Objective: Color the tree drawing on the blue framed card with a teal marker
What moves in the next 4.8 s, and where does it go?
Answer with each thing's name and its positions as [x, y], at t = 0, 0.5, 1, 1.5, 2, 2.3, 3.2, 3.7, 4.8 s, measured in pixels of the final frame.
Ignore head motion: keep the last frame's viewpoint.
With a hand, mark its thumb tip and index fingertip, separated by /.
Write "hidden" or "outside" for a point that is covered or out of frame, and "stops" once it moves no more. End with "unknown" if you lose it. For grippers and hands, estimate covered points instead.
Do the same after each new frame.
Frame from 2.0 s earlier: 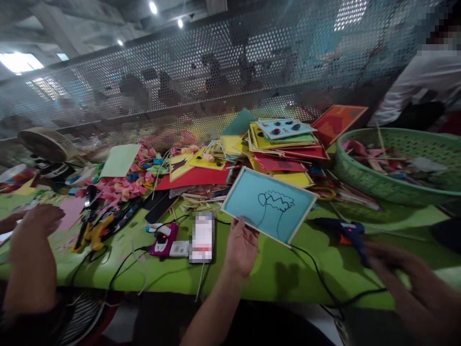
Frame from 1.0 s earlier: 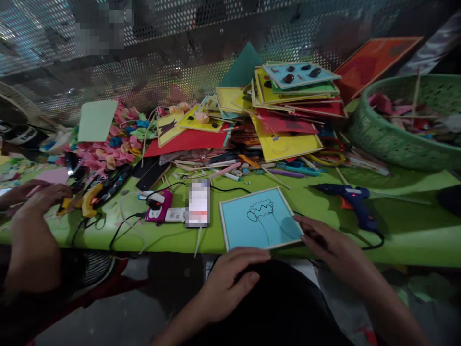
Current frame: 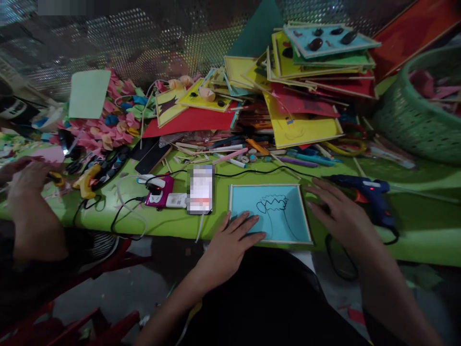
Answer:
left hand: [242, 244]/[269, 236] [248, 237]/[266, 224] [254, 237]/[266, 221] [255, 235]/[263, 222] [255, 234]/[263, 221] [256, 233]/[263, 220] [257, 236]/[257, 220] stops
right hand: [310, 202]/[304, 191] [334, 218]/[325, 211] [338, 217]/[328, 210] [342, 206]/[332, 198] [346, 202]/[333, 196] [343, 190]/[330, 184] [312, 176]/[305, 171] [300, 168]/[294, 164] [275, 160]/[270, 157]

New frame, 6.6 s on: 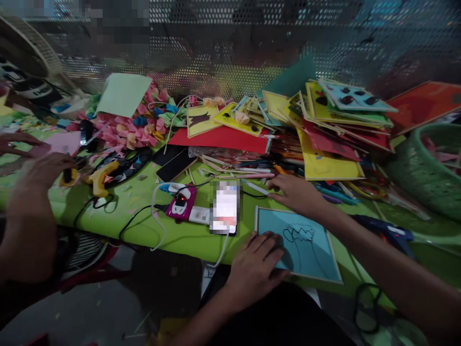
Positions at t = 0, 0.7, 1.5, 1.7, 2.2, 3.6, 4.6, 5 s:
white marker with teal end: [259, 189] [292, 226] [346, 284] [350, 280] [460, 274] [328, 243] stops
left hand: [289, 272]/[283, 253] [272, 255]/[278, 233] [326, 291]/[303, 287] [326, 287]/[303, 286] [283, 267]/[277, 282] [280, 267]/[279, 268] stops
right hand: [270, 192]/[269, 190] [301, 229]/[293, 226] [354, 276]/[340, 285] [353, 267]/[344, 281] [430, 247]/[397, 256] [322, 239]/[323, 240] stops

